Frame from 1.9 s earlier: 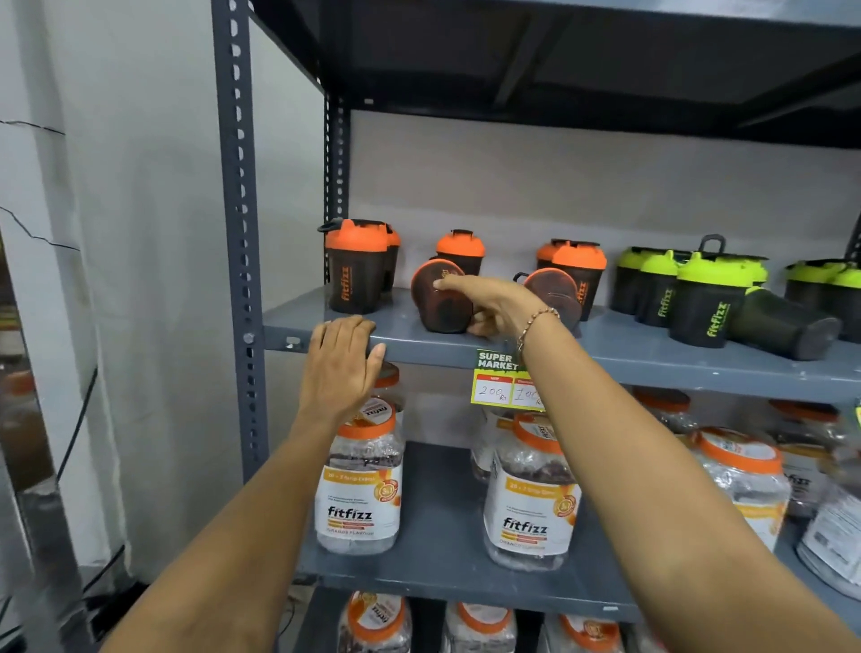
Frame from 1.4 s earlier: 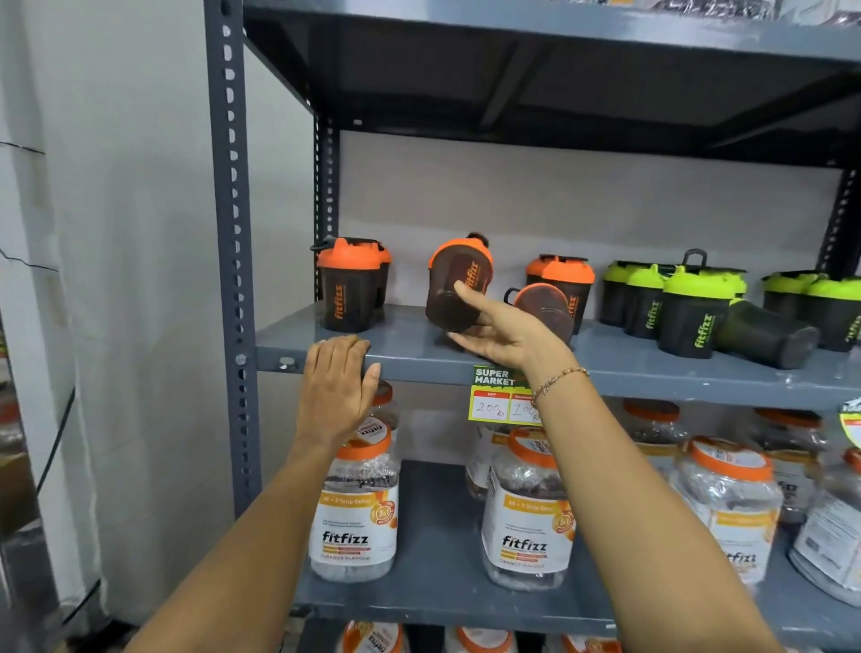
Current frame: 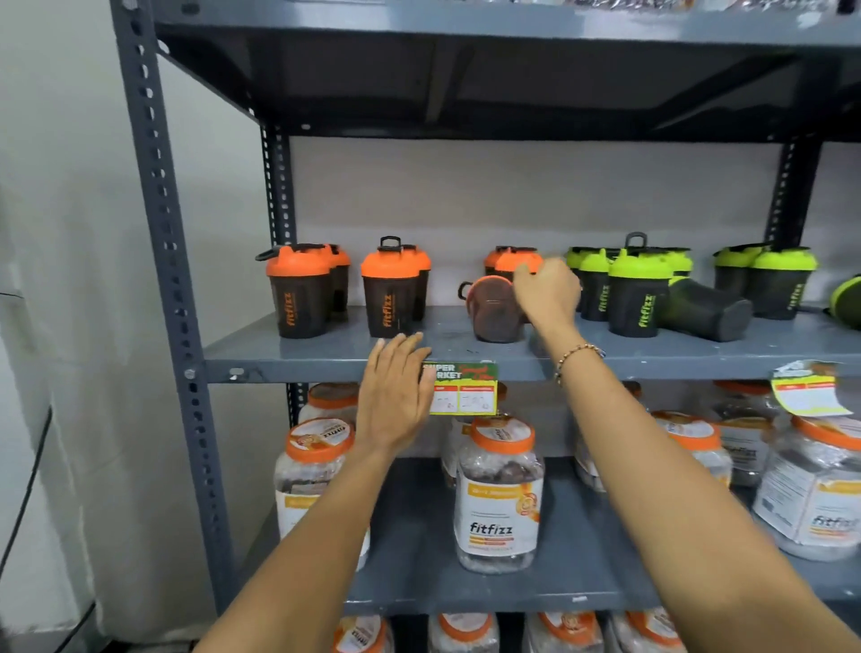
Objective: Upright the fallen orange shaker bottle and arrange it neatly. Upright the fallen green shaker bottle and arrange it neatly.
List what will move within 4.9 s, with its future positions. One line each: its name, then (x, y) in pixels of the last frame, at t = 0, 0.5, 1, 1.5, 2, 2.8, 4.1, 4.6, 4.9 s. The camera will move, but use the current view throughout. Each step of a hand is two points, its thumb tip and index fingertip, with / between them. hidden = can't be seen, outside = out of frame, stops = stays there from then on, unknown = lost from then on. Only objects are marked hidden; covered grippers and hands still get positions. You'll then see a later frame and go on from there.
black shaker bottle with orange lid: (494, 308) (495, 308) (495, 307) (500, 303) (496, 308) (495, 288) (532, 293) stops
black shaker bottle with green lid: (705, 310) (705, 310) (705, 310) (705, 310) (705, 310) (705, 310) (705, 310) (717, 309) (738, 308)
left hand: (426, 366)/(422, 355) (455, 370)/(437, 358) (457, 370)/(438, 355) (457, 370)/(439, 357) (456, 369)/(440, 354) (456, 368)/(441, 351) (694, 362)/(671, 352) stops
right hand: (528, 263)/(535, 277) (487, 291)/(508, 323) (492, 305)/(527, 297) (494, 320)/(528, 301) (488, 300)/(510, 302) (483, 333)/(495, 306) (756, 271)/(773, 297) (739, 296)/(744, 310) (754, 316)/(773, 302)

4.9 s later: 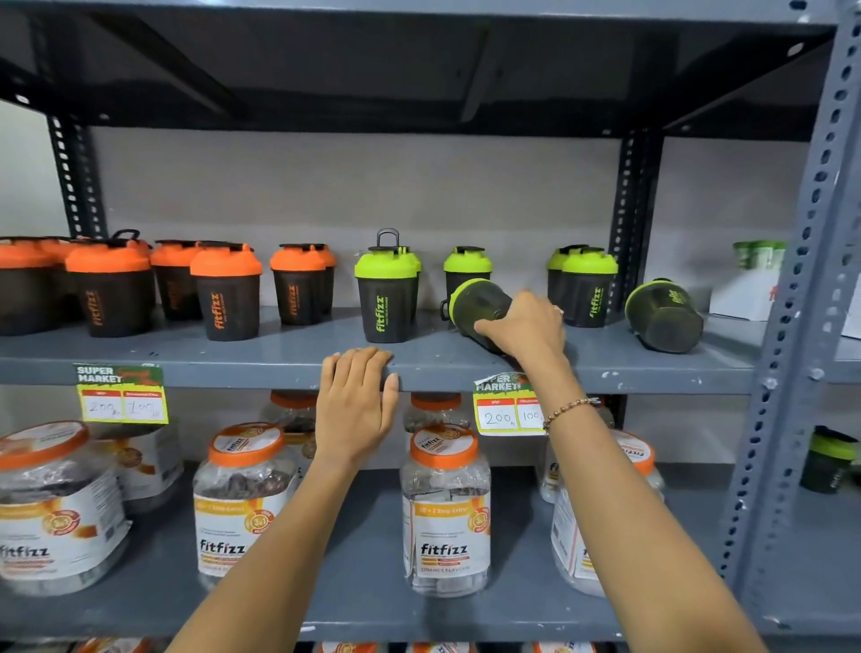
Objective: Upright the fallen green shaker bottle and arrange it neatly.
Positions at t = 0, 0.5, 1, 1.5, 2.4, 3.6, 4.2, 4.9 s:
black shaker bottle with green lid: (486, 314) (496, 319) (492, 310) (508, 317) (510, 313) (499, 296) stops
black shaker bottle with green lid: (663, 316) (663, 316) (663, 316) (663, 316) (663, 316) (663, 316) (656, 316) (667, 292)
left hand: (391, 372)/(381, 358) (396, 378)/(386, 363) (393, 374)/(383, 359) (393, 373)/(384, 358) (394, 373)/(385, 358) (426, 378)/(421, 360) (495, 375)/(477, 362) (498, 377)/(480, 365)
right hand: (478, 323)/(516, 307) (490, 313)/(518, 305) (454, 310)/(511, 292) (507, 295)/(524, 302) (518, 293)/(533, 316) (514, 335)/(565, 293) (664, 291)/(684, 327) (639, 301)/(643, 307)

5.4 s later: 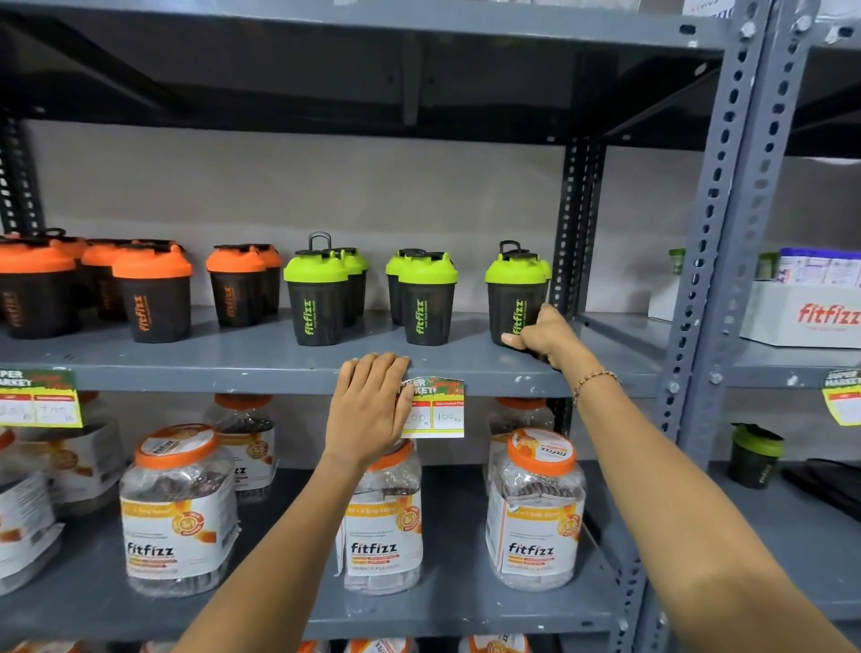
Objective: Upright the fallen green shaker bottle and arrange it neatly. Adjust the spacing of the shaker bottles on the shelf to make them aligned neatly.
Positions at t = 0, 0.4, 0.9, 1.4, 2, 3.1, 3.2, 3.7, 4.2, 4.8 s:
black shaker bottle with orange lid: (155, 292) (155, 292) (155, 292) (155, 292) (155, 292) (142, 291) (146, 291) (165, 289) (194, 288) (197, 292)
black shaker bottle with green lid: (426, 299) (428, 299) (419, 294) (409, 297) (408, 297) (398, 298) stops
black shaker bottle with green lid: (517, 299) (516, 298) (527, 296) (538, 300) (536, 300) (519, 301) stops
black shaker bottle with green lid: (316, 298) (316, 298) (316, 298) (316, 298) (316, 298) (311, 296) (308, 295) (312, 297) (309, 293) (282, 285)
left hand: (412, 384)/(402, 367) (427, 326)/(395, 302) (443, 329)/(398, 309) (426, 338)/(385, 318) (422, 336)/(384, 317) (150, 322)/(76, 294) (163, 329)/(83, 294) (177, 324)/(136, 308) (205, 327)/(177, 315) (162, 316)/(143, 303)
right hand: (498, 341)/(521, 320) (481, 324)/(540, 305) (502, 327)/(549, 311) (515, 340)/(567, 319) (512, 340)/(564, 317) (282, 337)/(359, 312) (271, 331)/(351, 310) (284, 332)/(338, 313) (284, 332)/(332, 315) (263, 297)/(275, 300)

